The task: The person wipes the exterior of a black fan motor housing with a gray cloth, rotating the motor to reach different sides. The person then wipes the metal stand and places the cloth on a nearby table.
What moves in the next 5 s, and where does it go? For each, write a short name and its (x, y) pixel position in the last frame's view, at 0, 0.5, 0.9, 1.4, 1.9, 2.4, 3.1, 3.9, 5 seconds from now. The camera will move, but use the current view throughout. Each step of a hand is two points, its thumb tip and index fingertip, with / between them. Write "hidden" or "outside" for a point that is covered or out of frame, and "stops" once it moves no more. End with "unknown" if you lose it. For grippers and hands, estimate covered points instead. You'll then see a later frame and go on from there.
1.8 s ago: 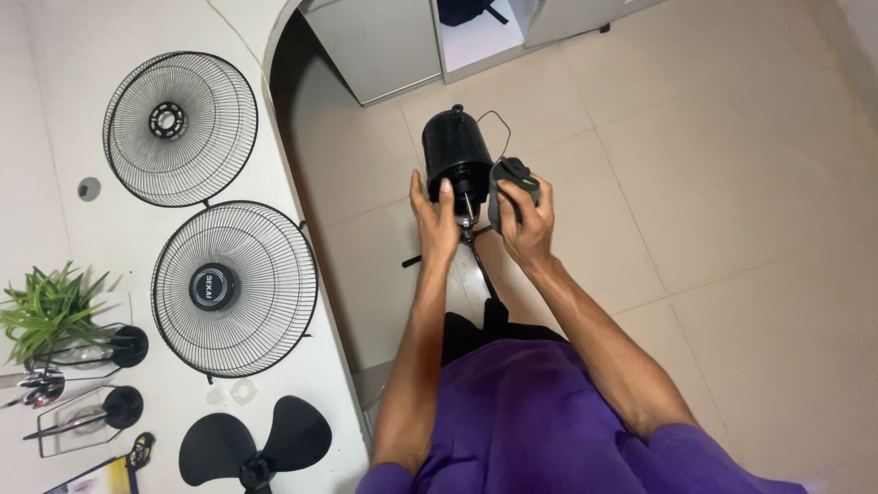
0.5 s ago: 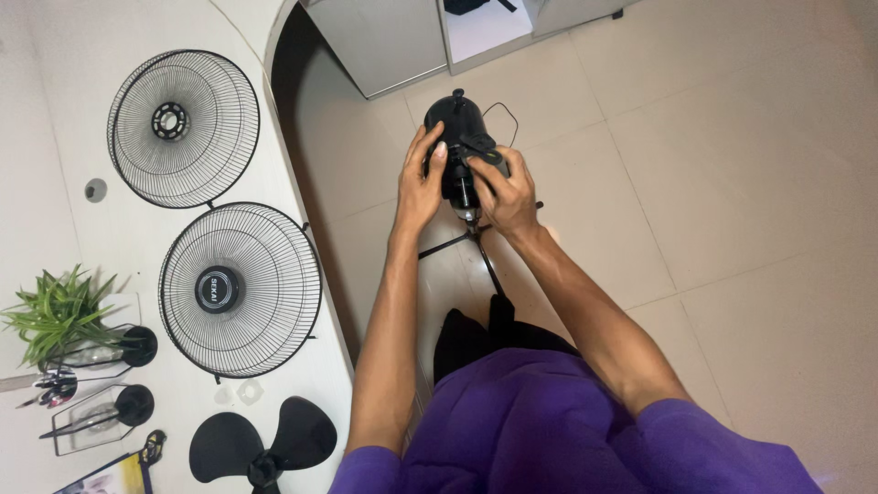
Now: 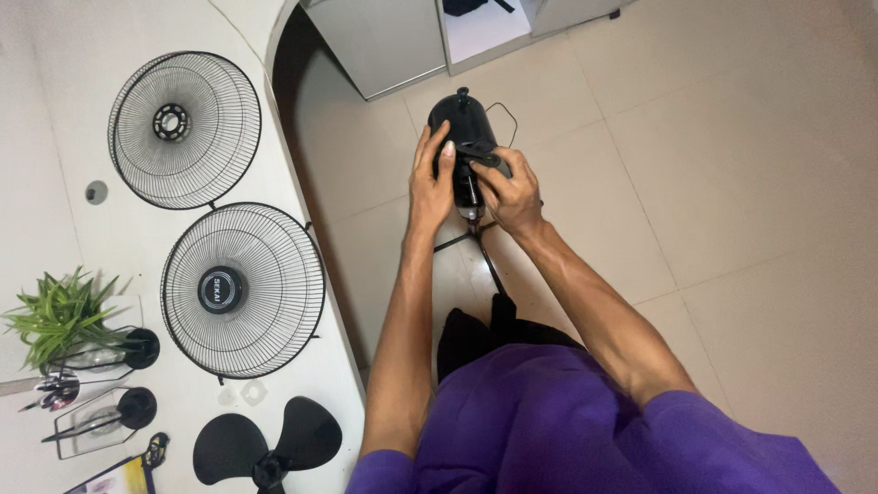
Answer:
gray cloth: (487, 161) (496, 155) (514, 166) (504, 161) (493, 150) (500, 209) (443, 253) (435, 176) (446, 166)
left hand: (449, 146)/(445, 123) (447, 149)/(447, 124) (449, 151)/(446, 125) (448, 151)/(446, 125) (448, 153)/(447, 129) (442, 165)/(437, 135) (442, 258)/(446, 247) (445, 187)/(438, 167) (456, 181)/(459, 163)
right hand: (479, 178)/(477, 165) (490, 164)/(500, 148) (500, 178)/(501, 160) (493, 174)/(493, 152) (482, 167)/(483, 141) (495, 218)/(496, 199) (463, 262)/(458, 241) (477, 146)/(468, 124) (473, 143)/(464, 121)

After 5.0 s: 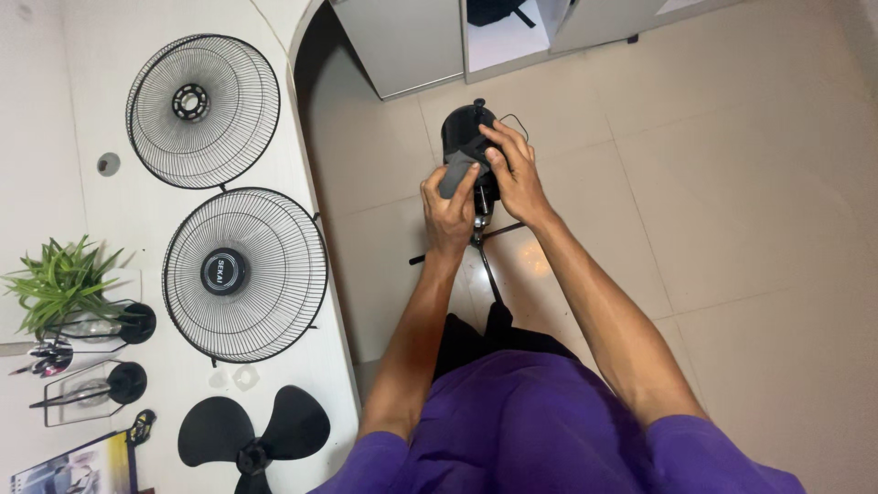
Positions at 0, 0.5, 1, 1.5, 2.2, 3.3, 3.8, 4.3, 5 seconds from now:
gray cloth: (462, 170) (448, 193) (438, 203) (460, 205) (470, 216) (486, 219) (475, 228) (476, 217) (472, 215)
left hand: (470, 186)/(475, 169) (462, 207)/(458, 192) (451, 212)/(445, 193) (479, 218)/(473, 199) (495, 226)/(485, 208) (477, 205)/(457, 190) (469, 217)/(450, 198) (482, 217)/(453, 203) (475, 216)/(444, 200)

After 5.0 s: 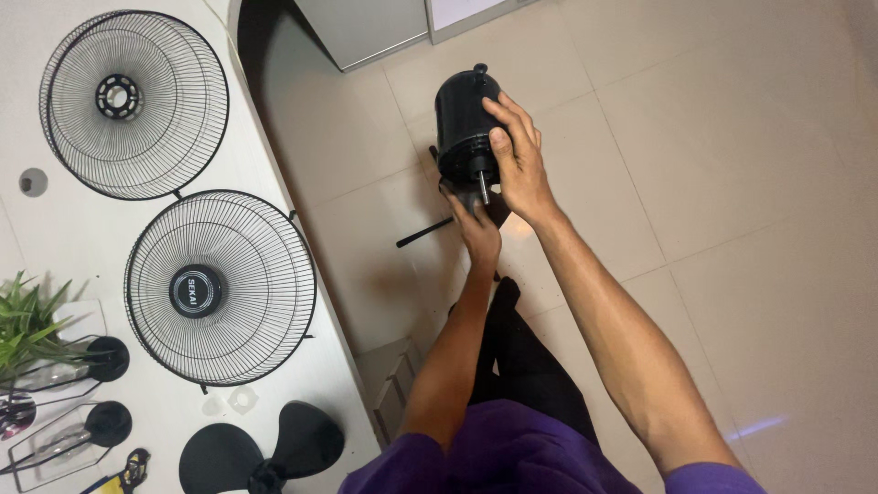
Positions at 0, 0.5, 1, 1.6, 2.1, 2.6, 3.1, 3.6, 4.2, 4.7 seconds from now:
gray cloth: (475, 200) (467, 223) (500, 262) (539, 250) (526, 217) (497, 137) (490, 143) (499, 134) (499, 147) (482, 133)
black fan motor on stand: (469, 123) (478, 113) (478, 113) (485, 116) (466, 76) (493, 47) (502, 33) (503, 22) (505, 32) (507, 35)
left hand: (477, 201)/(442, 187) (471, 225)/(434, 209) (516, 266)/(478, 222) (484, 193)/(444, 164) (467, 148)/(444, 132) (486, 113)/(473, 98) (494, 99)/(481, 86) (485, 85)/(501, 86) (486, 86)/(501, 82) (483, 83)/(496, 74)
right hand: (495, 130)/(487, 104) (517, 149)/(536, 116) (510, 265)/(503, 258) (553, 249)/(544, 241) (526, 223)/(526, 202) (496, 168)/(492, 137) (487, 165)/(481, 145) (491, 163)/(491, 134) (486, 169)/(491, 147) (478, 163)/(472, 143)

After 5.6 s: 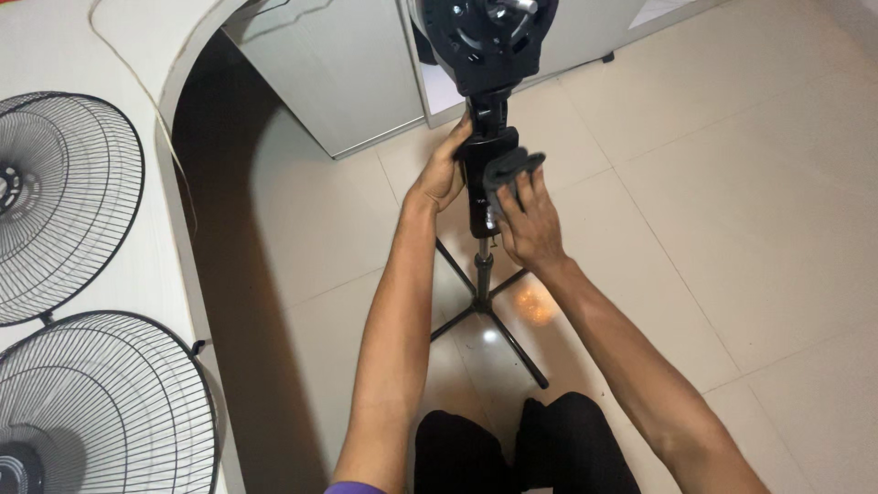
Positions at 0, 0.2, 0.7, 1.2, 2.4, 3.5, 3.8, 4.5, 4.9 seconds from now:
gray cloth: (510, 172) (498, 135) (475, 208) (480, 238) (482, 219) (476, 171) (490, 196) (462, 245) (458, 257)
black fan motor on stand: (486, 30) (487, 35) (478, 53) (473, 54) (477, 48) (466, 58) (457, 63) (413, 145) (401, 171)
left hand: (467, 120)/(482, 100) (464, 118)/(487, 101) (464, 120)/(477, 99) (458, 124)/(468, 99) (462, 130)/(474, 107) (448, 139)/(473, 129) (447, 143)/(463, 122) (402, 209)/(439, 214) (403, 226)/(419, 221)
right hand: (498, 210)/(495, 179) (483, 189)/(480, 156) (482, 241)/(468, 221) (491, 278)/(467, 249) (502, 232)/(493, 212) (479, 197)/(477, 173) (490, 218)/(499, 188) (471, 246)/(475, 218) (460, 246)/(463, 226)

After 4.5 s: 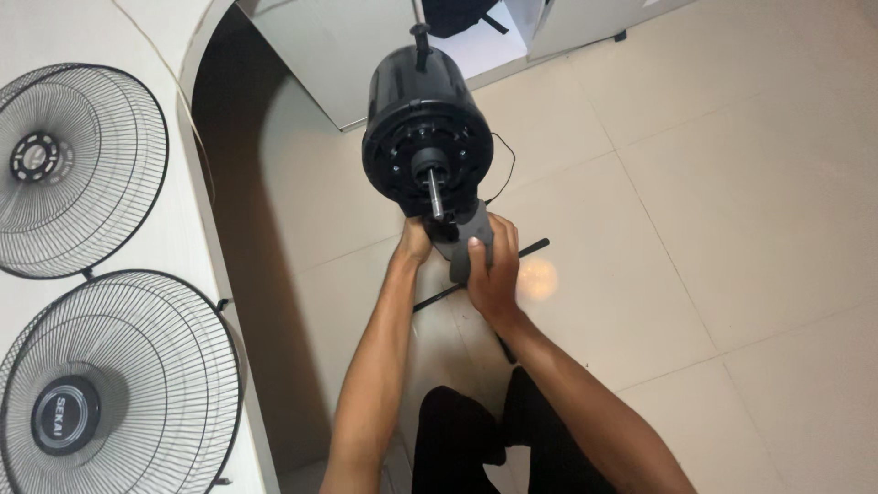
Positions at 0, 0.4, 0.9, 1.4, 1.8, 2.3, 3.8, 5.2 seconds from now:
gray cloth: (466, 239) (461, 254) (455, 283) (455, 285) (453, 271) (405, 304) (434, 291) (411, 200)
black fan motor on stand: (427, 130) (414, 153) (408, 189) (359, 189) (342, 215) (275, 239) (295, 244) (337, 235)
left hand: (413, 192)/(449, 198) (413, 208)/(430, 202) (335, 258)/(347, 228) (428, 238)/(314, 184) (385, 259)/(289, 209) (311, 280)/(234, 239) (324, 293)/(251, 240) (363, 278)/(289, 229)
right hand: (474, 240)/(480, 214) (463, 244)/(467, 224) (459, 262)/(463, 243) (443, 278)/(444, 260) (459, 269)/(447, 256) (404, 293)/(412, 270) (439, 269)/(430, 259) (425, 218)/(418, 180)

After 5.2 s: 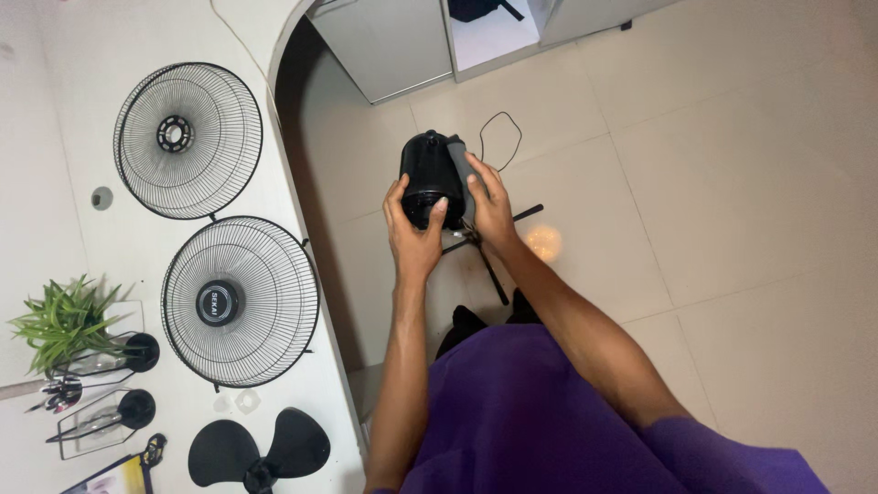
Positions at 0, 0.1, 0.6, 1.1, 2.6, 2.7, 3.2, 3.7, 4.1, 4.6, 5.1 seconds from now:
gray cloth: (462, 165) (461, 162) (470, 186) (470, 201) (467, 238) (470, 236) (476, 215) (477, 151) (476, 179) (465, 171) (484, 151)
left hand: (443, 201)/(403, 176) (443, 201)/(403, 177) (443, 202)/(407, 181) (443, 202)/(406, 181) (445, 195)/(409, 174) (444, 194)/(408, 173) (445, 194)/(411, 174) (452, 196)/(416, 176) (455, 200)/(419, 177) stops
right hand: (471, 175)/(466, 153) (468, 163)/(463, 143) (474, 187)/(469, 169) (469, 199)/(464, 186) (468, 219)/(463, 203) (472, 223)/(467, 207) (476, 204)/(474, 185) (477, 158)/(475, 135) (480, 189)/(472, 169) (469, 186)/(462, 167) (489, 142)/(488, 133)

